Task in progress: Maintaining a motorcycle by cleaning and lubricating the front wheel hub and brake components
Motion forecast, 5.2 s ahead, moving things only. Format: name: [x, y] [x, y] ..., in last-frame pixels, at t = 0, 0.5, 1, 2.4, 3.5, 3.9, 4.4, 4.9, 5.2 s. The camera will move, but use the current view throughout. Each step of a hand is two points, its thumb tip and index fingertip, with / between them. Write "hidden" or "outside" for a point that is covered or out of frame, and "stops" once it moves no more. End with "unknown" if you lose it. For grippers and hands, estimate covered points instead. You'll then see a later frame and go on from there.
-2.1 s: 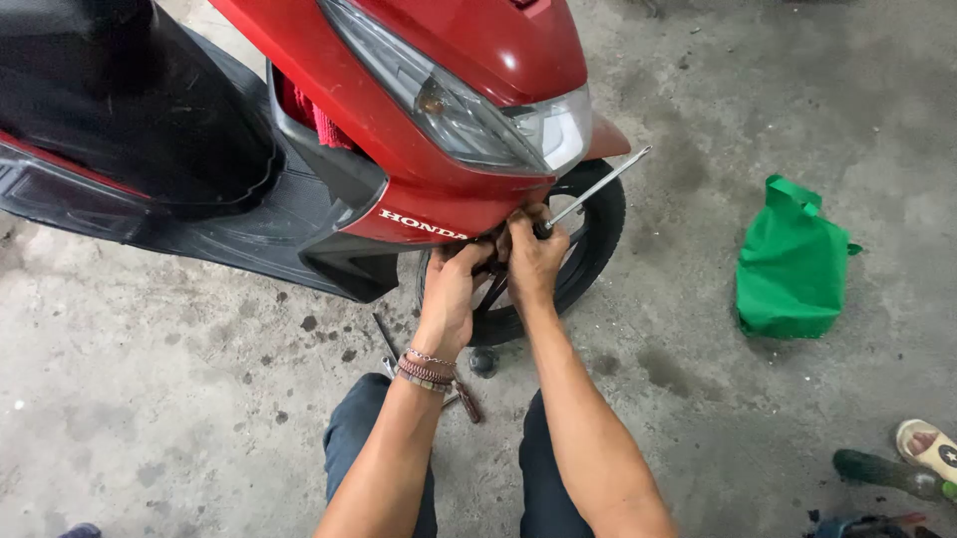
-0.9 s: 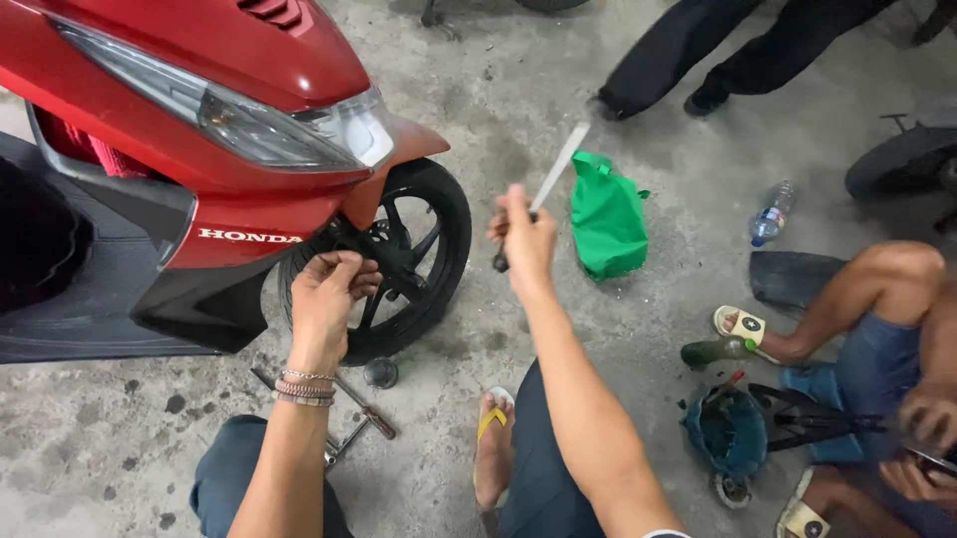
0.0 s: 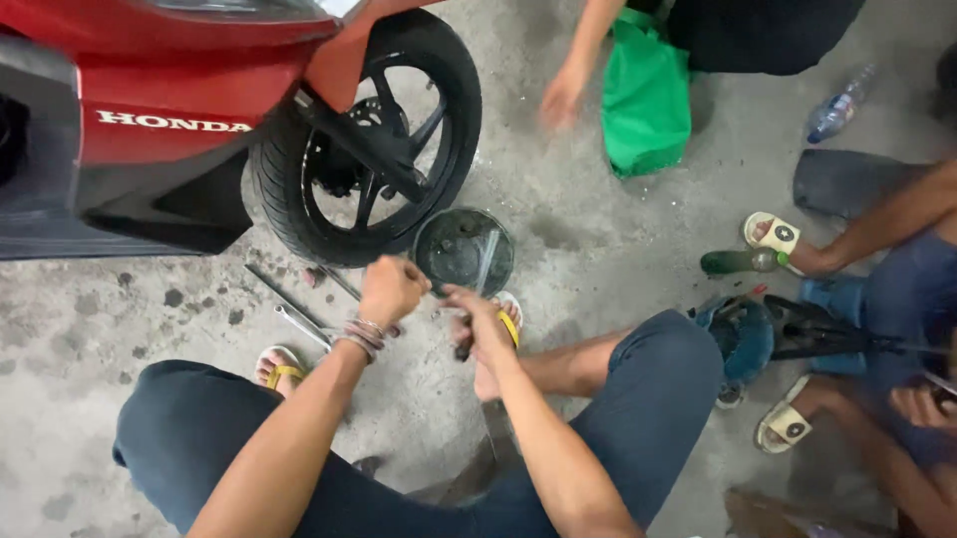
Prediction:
black-handled screwdriver: [480, 287] [465, 277] [393, 289] [375, 182] [328, 190] [338, 191] [331, 198] [332, 194] [342, 193]
small dark lump: hidden hidden hidden hidden hidden [471, 286] [517, 202] [523, 149] [430, 214]
thin looped black cord: hidden hidden hidden hidden hidden hidden [511, 229] [499, 176] [480, 203]
left hand: [417, 282]/[422, 287] [437, 280]/[411, 274] [377, 257]/[428, 293] [385, 237]/[380, 266] [340, 211]/[326, 260] [349, 224]/[335, 263] [347, 230]/[338, 270] [346, 226]/[337, 262] [357, 236]/[349, 260]
right hand: [456, 294]/[448, 287] [446, 295]/[454, 296] [404, 330]/[408, 308] [458, 276]/[488, 248] [461, 284]/[469, 251] [470, 294]/[472, 292] [505, 209]/[515, 205] [520, 162]/[529, 149] [507, 227]/[531, 218]

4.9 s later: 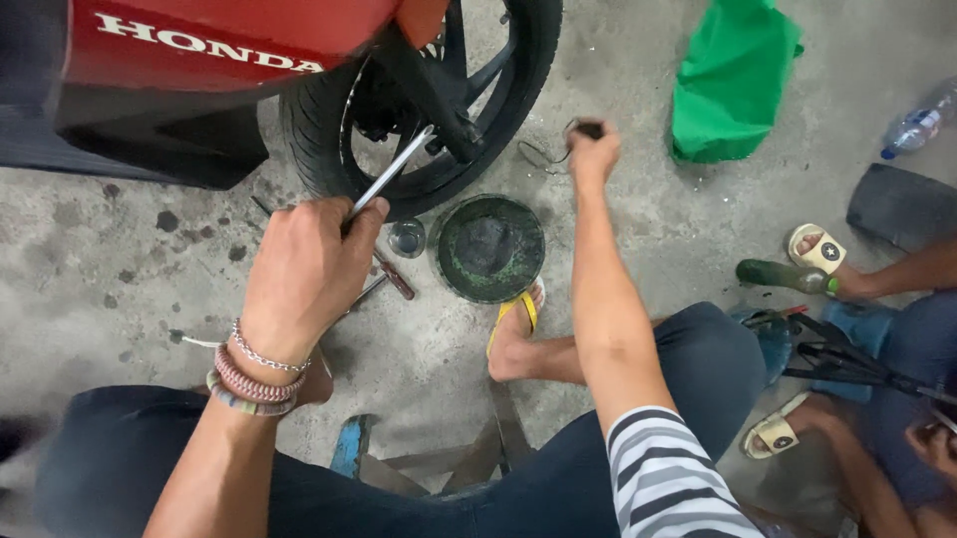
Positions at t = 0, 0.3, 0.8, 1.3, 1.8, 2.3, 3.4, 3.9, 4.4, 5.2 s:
black-handled screwdriver: [378, 185] [390, 182] [323, 390] [297, 267] [253, 239] [80, 395] stops
dark green plastic bowl: [489, 248] [492, 246] [493, 246] [465, 305] [459, 300] [466, 286] [440, 314] [408, 250] [356, 218] [367, 203]
red-brown-handled screwdriver: [387, 269] [387, 269] [387, 269] [387, 269] [387, 269] [366, 240] [465, 326] [459, 291] [341, 273] [320, 275]
small dark lump: [589, 130] [462, 185] [462, 185] [462, 185] [462, 185] [462, 185] [462, 185] hidden hidden hidden
thin looped black cord: [547, 152] [518, 179] [518, 179] [518, 179] [518, 179] [518, 179] [518, 179] hidden hidden hidden
left hand: [378, 213]/[359, 254] [385, 220]/[369, 244] [382, 339]/[372, 343] [346, 277]/[337, 288] [374, 276]/[373, 276] [420, 310]/[401, 302] [393, 312]/[392, 311] [341, 245]/[339, 240] [289, 230]/[301, 192] [303, 220]/[305, 174]
right hand: [568, 136]/[581, 122] [533, 204]/[559, 198] [547, 246]/[550, 245] [516, 297]/[519, 290] [507, 293]/[513, 287] [379, 282]/[377, 271] [486, 330]/[506, 323] [486, 309]/[480, 262] [415, 299]/[402, 240] [401, 298]/[388, 241]

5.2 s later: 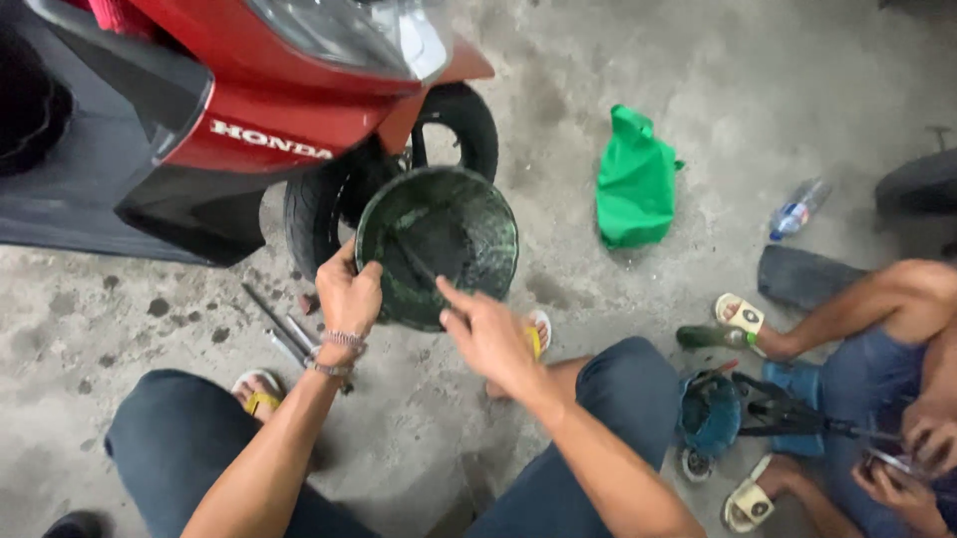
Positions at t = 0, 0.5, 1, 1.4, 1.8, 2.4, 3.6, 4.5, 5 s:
dark green plastic bowl: [437, 248] [435, 241] [428, 236] [433, 244] [446, 255] [437, 252] [441, 255] [436, 228] [436, 227]
red-brown-handled screwdriver: [431, 278] [433, 286] [436, 285] [447, 276] [446, 270] [439, 285] [438, 290] [435, 299] [453, 275]
left hand: [372, 273]/[374, 242] [372, 267]/[374, 237] [367, 267]/[372, 246] [374, 270]/[374, 238] [385, 270]/[393, 258] [370, 260]/[379, 246] [378, 255]/[381, 246] [370, 251]/[374, 230] [371, 252]/[379, 238]
right hand: [450, 320]/[438, 281] [446, 320]/[435, 289] [449, 316]/[437, 295] [460, 305]/[448, 281] [467, 301]/[458, 274] [467, 314]/[454, 294] [469, 309]/[456, 293] [459, 323]/[442, 306] [470, 306]/[462, 307]

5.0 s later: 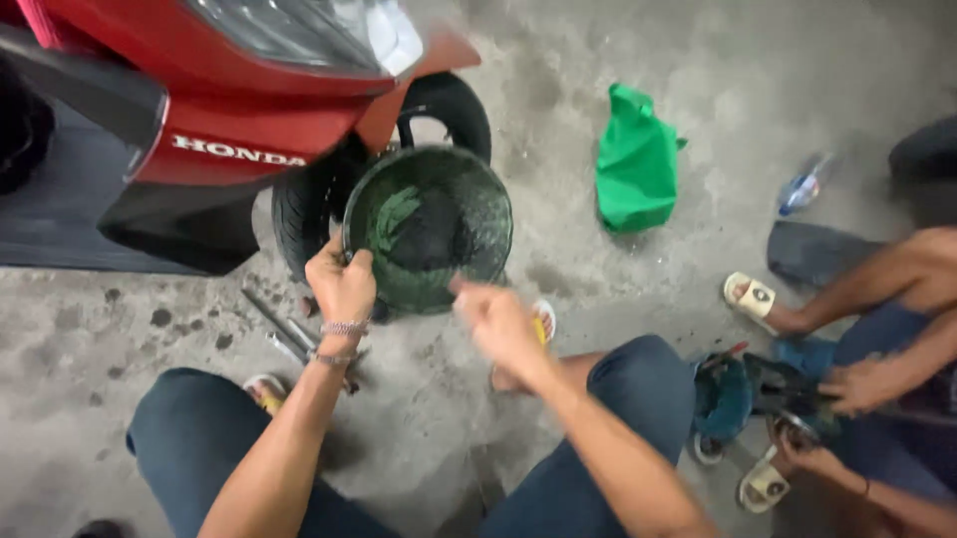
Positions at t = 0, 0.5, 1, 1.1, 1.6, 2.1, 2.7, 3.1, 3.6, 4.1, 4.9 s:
dark green plastic bowl: [428, 229] [429, 228] [433, 234] [433, 230] [436, 232] [438, 273] [438, 270] [437, 266] [425, 225] [431, 231] [451, 240]
red-brown-handled screwdriver: [452, 275] [439, 285] [460, 256] [441, 285] [460, 268] [447, 292] [437, 291] [444, 309] [435, 289] [448, 290] [509, 266]
left hand: [363, 257]/[371, 243] [366, 259]/[370, 242] [368, 264]/[375, 247] [368, 259]/[374, 242] [369, 262]/[377, 248] [366, 270]/[380, 248] [365, 266]/[379, 237] [369, 266]/[373, 240] [364, 259]/[360, 224] [368, 258]/[364, 224] [394, 273]/[391, 241]
right hand: [466, 307]/[458, 308] [462, 313]/[445, 291] [479, 287]/[469, 268] [457, 312]/[447, 296] [475, 299]/[468, 273] [462, 316]/[448, 294] [466, 318]/[451, 298] [461, 331]/[447, 316] [466, 321]/[451, 301] [462, 317]/[449, 293] [488, 266]/[509, 266]

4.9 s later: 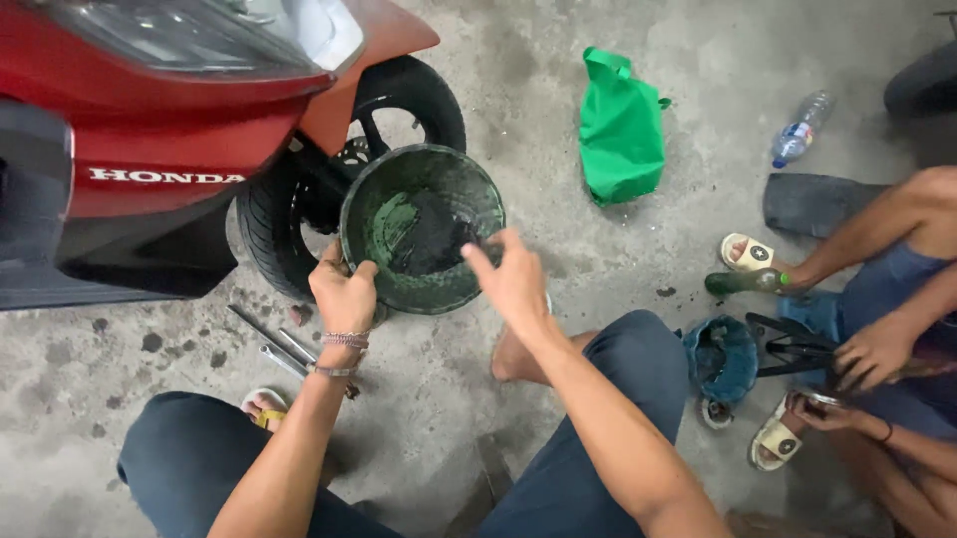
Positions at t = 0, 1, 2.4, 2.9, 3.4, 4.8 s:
dark green plastic bowl: [423, 229] [469, 204] [422, 244] [415, 236] [416, 241] [422, 234]
red-brown-handled screwdriver: [484, 248] [565, 212] [531, 191] [429, 294] [439, 317] [426, 323]
left hand: [369, 270]/[361, 237] [390, 281]/[397, 264] [360, 268]/[357, 250] [381, 287]/[361, 244] [378, 302]/[370, 255] [394, 286]/[373, 251]
right hand: [462, 251]/[486, 248] [535, 222]/[544, 231] [520, 205]/[530, 186] [414, 284]/[396, 261] [405, 284]/[390, 269] [396, 280]/[388, 263]

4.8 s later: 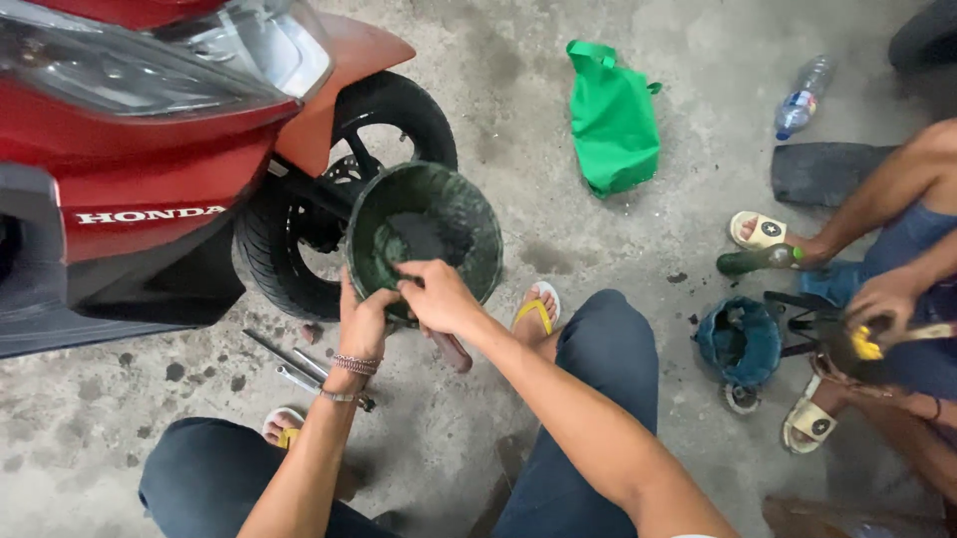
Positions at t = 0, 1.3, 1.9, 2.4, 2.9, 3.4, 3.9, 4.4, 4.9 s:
dark green plastic bowl: [425, 242] [419, 254] [422, 257] [417, 255] [415, 246] [416, 243] [409, 240] [398, 235] [394, 234]
red-brown-handled screwdriver: [435, 329] [438, 332] [441, 326] [428, 335] [440, 317] [450, 304] [458, 287] [453, 302] [454, 309]
left hand: [402, 295]/[379, 263] [383, 314]/[366, 262] [398, 315]/[358, 266] [396, 316]/[356, 256] [397, 313]/[359, 261] [383, 318]/[377, 282] [376, 311]/[343, 253] [375, 318]/[343, 257] [372, 318]/[342, 260]
right hand: [401, 289]/[394, 274] [406, 297]/[395, 300] [413, 289]/[402, 289] [398, 292]/[392, 276] [405, 275]/[392, 257] [418, 263]/[408, 242] [437, 254]/[431, 237] [425, 261]/[418, 231] [420, 270]/[409, 250]

